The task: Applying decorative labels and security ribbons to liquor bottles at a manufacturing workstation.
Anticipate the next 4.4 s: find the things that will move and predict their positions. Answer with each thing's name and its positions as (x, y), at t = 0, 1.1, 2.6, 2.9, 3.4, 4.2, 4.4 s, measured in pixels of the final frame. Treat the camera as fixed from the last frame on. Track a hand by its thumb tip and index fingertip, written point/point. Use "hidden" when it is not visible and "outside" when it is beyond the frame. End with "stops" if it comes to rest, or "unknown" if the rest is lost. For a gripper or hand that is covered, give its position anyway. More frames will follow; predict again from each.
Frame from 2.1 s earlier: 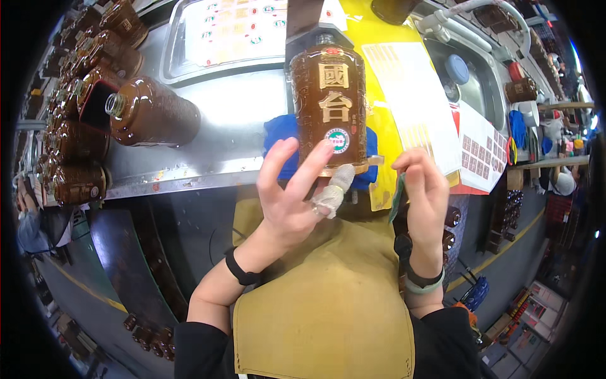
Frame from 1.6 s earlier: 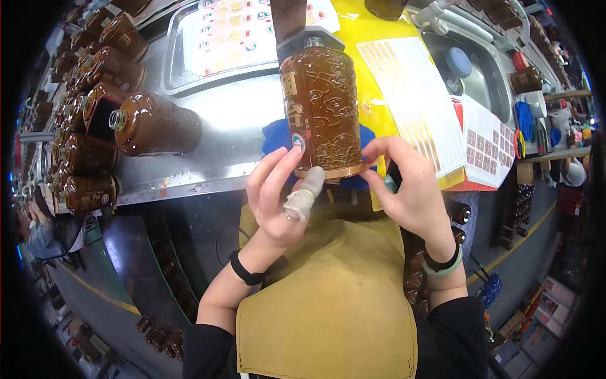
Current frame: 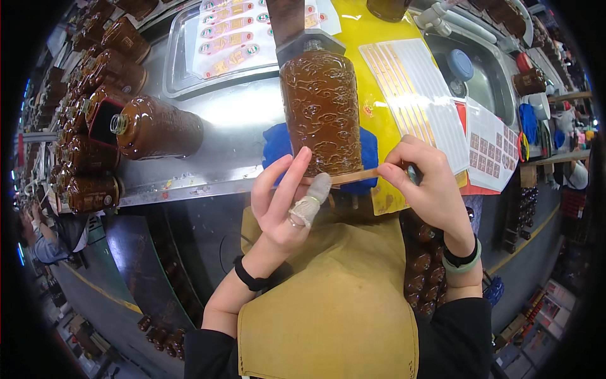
black and green scraper: (413, 173) (408, 176) (399, 179) (396, 179) (391, 180) (387, 171) (382, 172)
right hand: (382, 170)/(391, 170) (376, 172)/(384, 171) (360, 178)/(371, 173) unknown

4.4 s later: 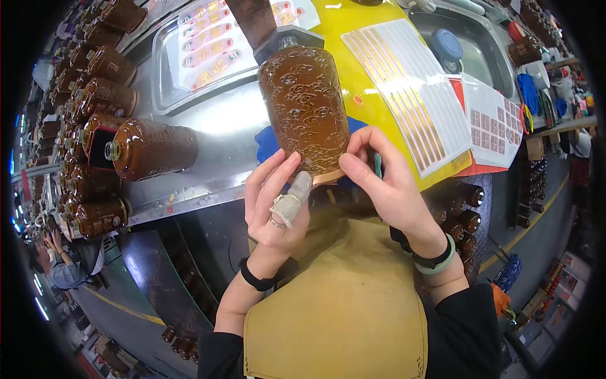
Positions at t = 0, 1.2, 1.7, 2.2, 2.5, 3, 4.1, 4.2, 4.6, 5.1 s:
black and green scraper: (377, 163) (384, 183) (396, 171) (355, 194) (366, 193) hidden (360, 194) (355, 196) (371, 187) (355, 193)
gold ribbon strip: (327, 176) (331, 176) (323, 178) (323, 176) (315, 179) (316, 178) (315, 177) (313, 177) (326, 175) (321, 177)
left hand: (307, 176)/(299, 160) (307, 178)/(315, 167) (325, 175)/(345, 165) (312, 164)/(313, 136) (302, 166)/(278, 139) (304, 168)/(287, 152) (297, 174)/(293, 167) (294, 176)/(287, 168) (296, 175)/(294, 168) (303, 177)/(298, 167)
right hand: (334, 168)/(349, 153) (392, 141)/(362, 145) (410, 130)/(382, 130) (350, 175)/(351, 164) (364, 168)/(368, 161) unknown

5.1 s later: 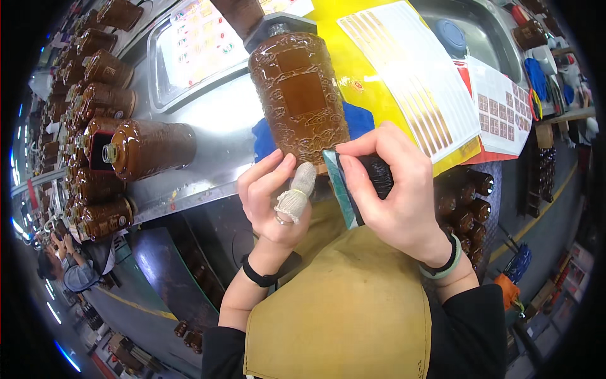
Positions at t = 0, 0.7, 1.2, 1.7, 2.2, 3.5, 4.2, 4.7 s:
black and green scraper: (354, 185) (339, 153) (383, 104) (367, 172) (374, 168) (335, 144) (332, 139) (369, 145)
left hand: (302, 168)/(295, 159) (295, 166)/(293, 160) (306, 166)/(302, 158) (297, 164)/(278, 144) (290, 168)/(271, 146) (295, 164)/(280, 147) stops
right hand: (352, 161)/(354, 153) (352, 150)/(334, 123) (384, 107)/(377, 80) (371, 153)/(370, 138) (378, 145)/(374, 137) (350, 144)/(323, 122) (343, 146)/(328, 132) (368, 135)/(359, 123)

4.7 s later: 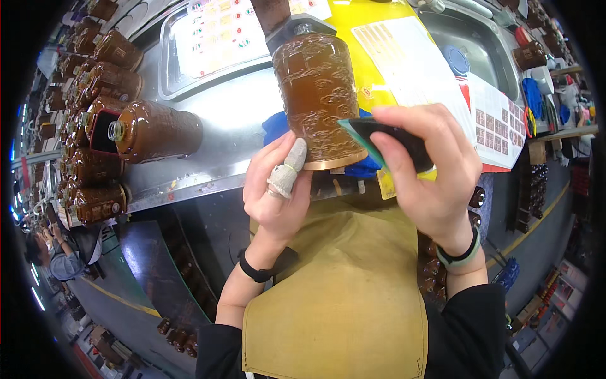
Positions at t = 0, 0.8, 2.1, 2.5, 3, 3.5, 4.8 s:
black and green scraper: (383, 142) (375, 176) (472, 112) (484, 116) (481, 61) (369, 79) hidden
gold ribbon strip: (335, 162) (320, 165) (329, 163) (329, 163) (330, 163) (333, 162) (329, 166)
square gold character label: hidden hidden hidden (481, 104) (469, 57) (320, 95) (320, 95)
left hand: (304, 160)/(296, 139) (305, 162)/(288, 142) (307, 154)/(287, 117) (307, 153)/(286, 118) (308, 154)/(292, 116) (325, 159)/(269, 89) (306, 101)/(280, 71)
right hand: (382, 134)/(378, 121) (381, 155)/(378, 140) (466, 114)/(462, 103) (487, 122)/(476, 101) (469, 59)/(473, 57) (335, 86)/(343, 79) unknown

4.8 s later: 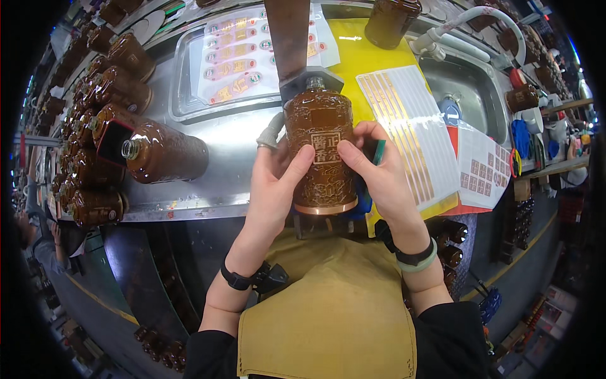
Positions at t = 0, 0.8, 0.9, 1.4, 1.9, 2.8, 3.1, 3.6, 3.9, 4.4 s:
black and green scraper: hidden (378, 150) (376, 150) (338, 111) (313, 88) (311, 157) (309, 110) (361, 77) (387, 100) (403, 119)
gold ribbon strip: (326, 209) (326, 209) (327, 209) (333, 206) (324, 207) (324, 207) (324, 207) (324, 207) (339, 202) (325, 205)
left hand: (311, 150)/(289, 115) (312, 150)/(287, 116) (314, 151)/(287, 116) (331, 159)/(290, 117) (234, 140)/(247, 119) (226, 162)/(259, 134) (217, 176)/(256, 132) (307, 232)/(272, 139) (324, 191)/(331, 170) (320, 192)/(291, 150)

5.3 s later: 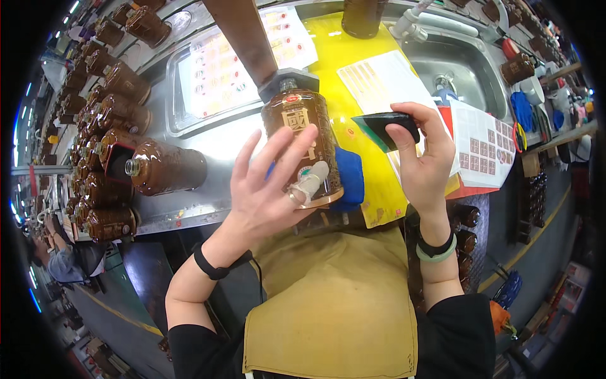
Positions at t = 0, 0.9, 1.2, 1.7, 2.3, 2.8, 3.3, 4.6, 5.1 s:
brown embossed liquor bottle: (303, 144) (303, 146) (304, 146) (296, 135) (300, 141) (435, 261) (471, 311) hidden hidden
black and green scraper: (384, 129) (367, 140) (363, 139) (295, 157) (398, 145) (462, 210) (474, 333) (485, 249) (356, 173)
gold ribbon strip: (324, 200) (313, 201) (314, 201) (302, 204) (314, 197) hidden hidden hidden hidden
left hand: (322, 200)/(324, 171) (302, 164)/(284, 119) (309, 161)/(300, 111) (231, 137)/(253, 105) (287, 126)/(290, 120) (368, 248)/(358, 151) (437, 234)/(475, 197) unknown
right hand: (387, 125)/(396, 108) (370, 134)/(375, 118) (364, 133)/(370, 116) (309, 188)/(290, 177) (379, 156)/(378, 117) (449, 222)/(463, 194) (480, 324)/(479, 323) (485, 239)/(488, 237) (342, 162)/(347, 163)

